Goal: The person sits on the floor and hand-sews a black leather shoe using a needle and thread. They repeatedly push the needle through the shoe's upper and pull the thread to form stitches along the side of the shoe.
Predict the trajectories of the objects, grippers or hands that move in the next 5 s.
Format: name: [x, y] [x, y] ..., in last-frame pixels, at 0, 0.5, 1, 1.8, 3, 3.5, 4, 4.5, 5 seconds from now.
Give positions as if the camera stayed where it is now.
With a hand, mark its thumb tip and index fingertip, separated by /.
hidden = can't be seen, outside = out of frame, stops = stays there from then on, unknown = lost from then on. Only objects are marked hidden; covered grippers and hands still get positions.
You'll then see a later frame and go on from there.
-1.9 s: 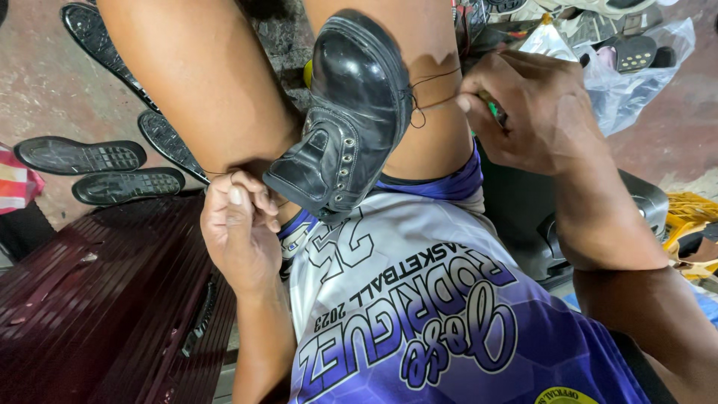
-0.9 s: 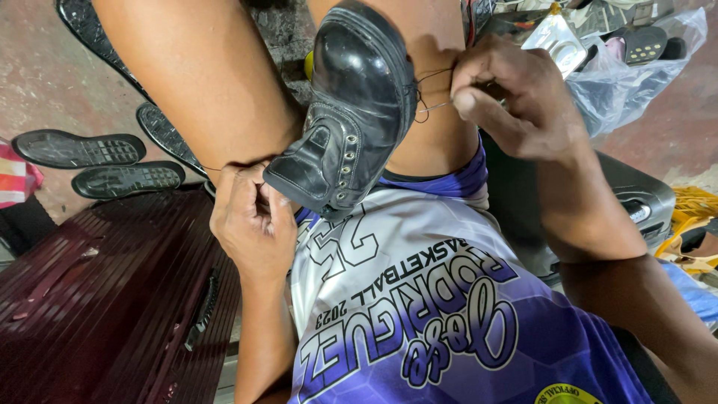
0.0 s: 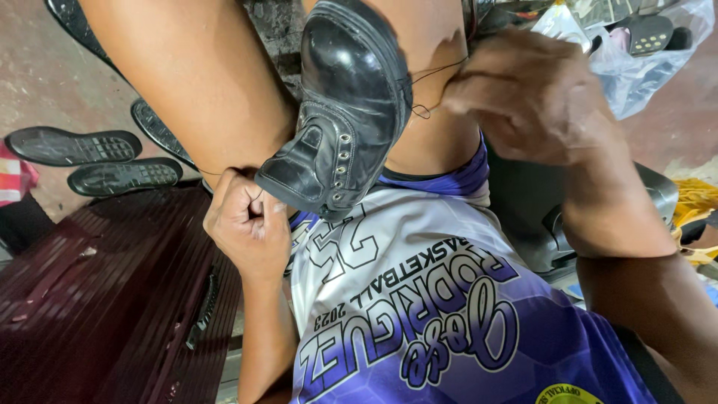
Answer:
black leather shoe: [342, 110] [336, 100] [343, 96] [336, 95] [304, 113] [314, 128] [328, 104] [330, 110] [324, 106]
wooden-handled sewing awl: [460, 73] [441, 65] [440, 49] [466, 48] [315, 25] [318, 23] [491, 50] [395, 57] [371, 63]
black sewing thread: [426, 103] [273, 203] [258, 204] [407, 53] [187, 188] [270, 106] outside outside hidden
left hand: [272, 180]/[264, 204] [246, 211]/[244, 250] [204, 227]/[181, 229] [321, 157]/[317, 142] [323, 179]/[324, 166] [286, 229]/[287, 224] outside outside outside
right hand: [472, 102]/[472, 104] [370, 104]/[400, 15] [392, 96]/outside [410, 127]/outside [249, 21]/[288, 33] [301, 11]/[304, 12] [442, 37]/[427, 9] [413, 61]/[375, 42] [415, 72]/[384, 51]

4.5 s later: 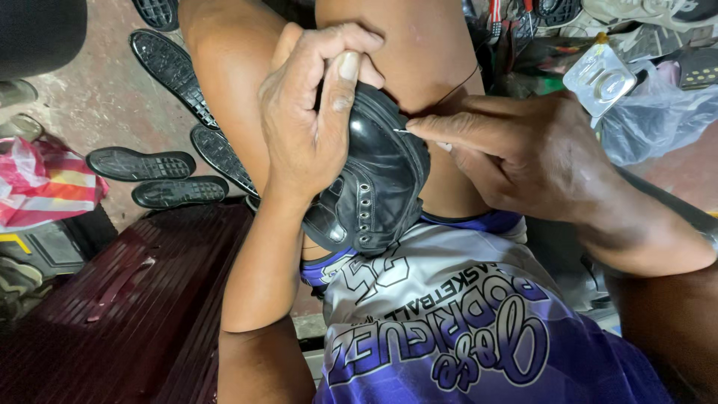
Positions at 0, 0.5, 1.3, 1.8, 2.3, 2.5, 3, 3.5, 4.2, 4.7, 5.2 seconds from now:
black leather shoe: [372, 174] [366, 169] [337, 182] [388, 150] [429, 155] [438, 154] [446, 168] [442, 160] [418, 181] [419, 173] [422, 169]
wooden-handled sewing awl: [432, 135] [409, 133] [451, 127] [477, 123] [552, 163] [567, 170] [576, 199] [560, 179] [576, 177] [522, 178] hidden
black sewing thread: [454, 90] hidden hidden hidden [268, 266] [316, 259] [322, 245] [316, 239] [527, 124] [531, 132] [530, 130]
left hand: [351, 53]/[365, 53] [336, 51]/[357, 47] [315, 64]/[332, 40] [313, 246]/[279, 211] [325, 261]/[323, 257] [311, 286]/[310, 285] [398, 226]/[406, 227] [417, 211]/[425, 192] [403, 194]/[411, 177] [409, 194]/[419, 178] [407, 195]/[419, 180]
right hand: [447, 136]/[415, 123] [449, 142]/[422, 125] [425, 162]/[423, 126] [466, 138]/[461, 122] [527, 164]/[523, 152] [539, 167]/[538, 155] [539, 191]/[542, 184] [568, 183]/[551, 167] [587, 213]/[601, 202] [546, 175]/[539, 165] [521, 173]/[600, 163]

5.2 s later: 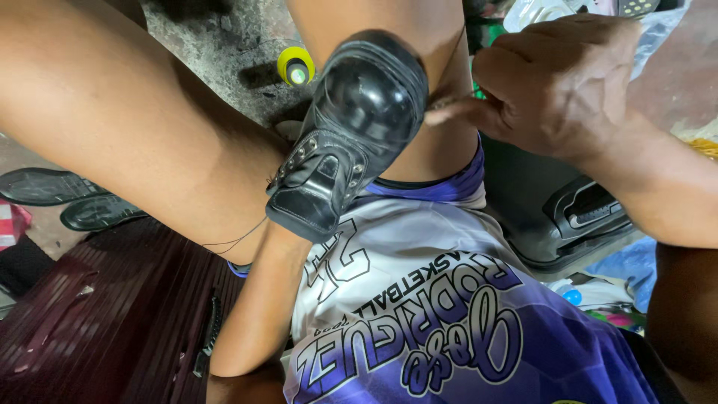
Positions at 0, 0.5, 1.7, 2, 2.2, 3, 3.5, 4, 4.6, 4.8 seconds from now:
black leather shoe: [350, 132] [354, 121] [354, 121] [354, 121] [354, 121] [354, 121] [354, 121] [307, 118] [291, 133] [299, 132]
wooden-handled sewing awl: hidden hidden [599, 32] [533, 87] [491, 121] [500, 129] [475, 132] hidden hidden hidden
black sewing thread: [447, 70] [445, 116] [445, 116] [414, 128] [425, 133] [454, 149] [411, 143] [227, 223] [412, 167] [424, 162]
left hand: [340, 164]/[350, 145] [268, 223]/[247, 204] [303, 152]/[297, 105] [317, 158]/[320, 129] [373, 160]/[396, 128] [432, 171]/[433, 156] [358, 175]/[344, 130] [411, 188]/[396, 114] [430, 202]/[378, 119] [428, 200]/[397, 111]
right hand: [441, 118]/[518, 95] [497, 118]/[542, 91] [544, 35]/[556, 30] [425, 144]/[434, 124] [452, 157]/[461, 155] [484, 158]/[475, 174] [410, 157]/[426, 148] [412, 146]/[420, 135] [606, 123]/[603, 96] [466, 119]/[461, 92]

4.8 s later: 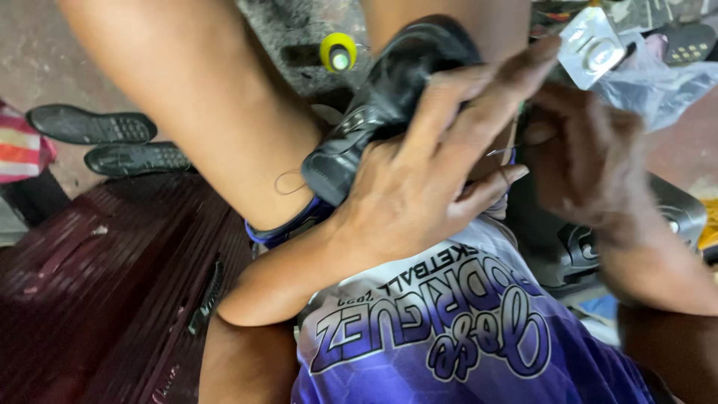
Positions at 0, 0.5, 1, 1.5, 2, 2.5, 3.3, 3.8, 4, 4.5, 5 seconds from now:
black leather shoe: [387, 103] [393, 108] [389, 119] [397, 118] [397, 110] [402, 107] [401, 97] [399, 103] [398, 100] [390, 96] [376, 98]
wooden-handled sewing awl: hidden [581, 93] [499, 99] [509, 94] [513, 88] [518, 86] [527, 77] [506, 77] [517, 86] [542, 108] [538, 106]
black sewing thread: [499, 150] [529, 107] [447, 122] [433, 141] [241, 211] [259, 211] [277, 201] [251, 222] [258, 212] [496, 101] [475, 100]
left hand: [504, 182]/[519, 86] [317, 200]/[321, 178] [243, 196]/[251, 212] [209, 230]/[227, 224] [217, 197]/[188, 185] [246, 197]/[221, 216] [204, 228]/[202, 261] [312, 211]/[316, 196] [347, 172]/[347, 162] [347, 160]/[349, 154] [345, 160]/[330, 146]
right hand: [547, 117]/[543, 93] [597, 83]/[576, 46] [430, 122]/[468, 53] [442, 113]/[482, 51] [446, 109]/[490, 42] [451, 110]/[494, 39] [448, 103]/[495, 14] [438, 106]/[473, 10] [426, 114]/[467, 29] [487, 161]/[515, 31] [491, 117]/[502, 110]

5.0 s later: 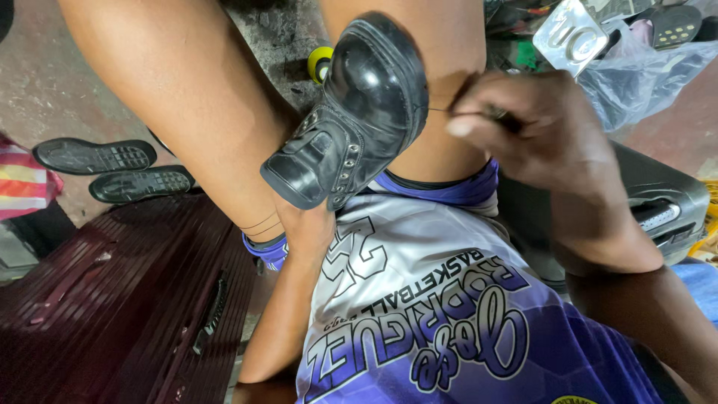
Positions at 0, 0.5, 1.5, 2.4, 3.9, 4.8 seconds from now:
black leather shoe: [353, 112] [345, 118] [374, 79] [356, 118] [377, 137] [380, 115]
wooden-handled sewing awl: [496, 113] [489, 87] [468, 7] hidden [427, 97] [511, 84]
black sewing thread: [440, 110] [396, 122] [210, 125] [478, 37] [478, 37] [325, 182]
left hand: [328, 173]/[313, 161] [342, 181]/[341, 170] [417, 88]/outside [164, 131]/[137, 103] [408, 31]/[395, 34] [346, 63]/[312, 12]
right hand: [453, 127]/[463, 119] [380, 107]/[411, 107] outside/[432, 28] [563, 26]/[538, 14] [481, 99]/[462, 87] [464, 103]/[471, 92]

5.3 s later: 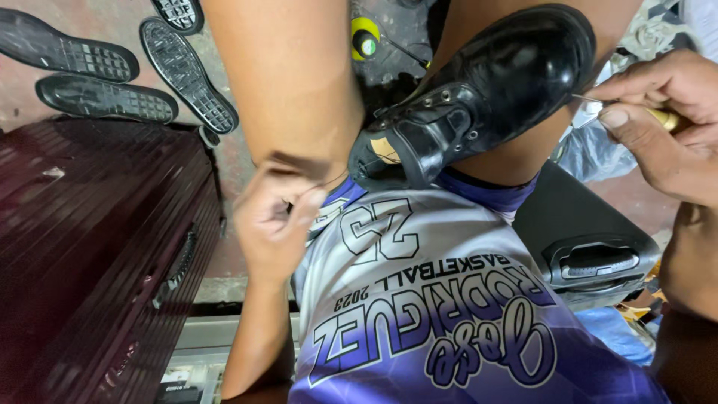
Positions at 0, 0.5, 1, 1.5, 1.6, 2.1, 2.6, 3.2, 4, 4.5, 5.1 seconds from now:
black leather shoe: [477, 99] [467, 112] [423, 109] [416, 117] [413, 116] [413, 111] [409, 103] [553, 103] [553, 103] [523, 110] [521, 104]
wooden-handled sewing awl: [648, 114] [635, 139] [566, 147] [568, 148] [568, 147] hidden hidden hidden hidden hidden hidden
black sewing thread: [334, 180] [309, 182] [566, 123] [550, 130] [547, 130] [582, 113] [553, 118] [555, 138] [537, 168] [538, 197] [535, 183]
left hand: [324, 190]/[314, 191] [401, 167]/[421, 156] [400, 157]/[419, 126] [389, 161]/[404, 124] [391, 160]/[408, 123] [397, 155]/[411, 128] [391, 138]/[405, 121] [474, 161]/[479, 145] [580, 187]/[657, 118] [566, 204]/[666, 134] [585, 205]/[663, 127]
right hand: [601, 108]/[594, 95] [599, 134]/[592, 116] [570, 151]/[572, 136] [580, 160]/[582, 138] [589, 158]/[594, 140] [568, 155]/[587, 142] [553, 141]/[617, 147] [592, 165]/[641, 168] [611, 179]/[595, 178] [681, 130]/[700, 124] [659, 161]/[668, 137]

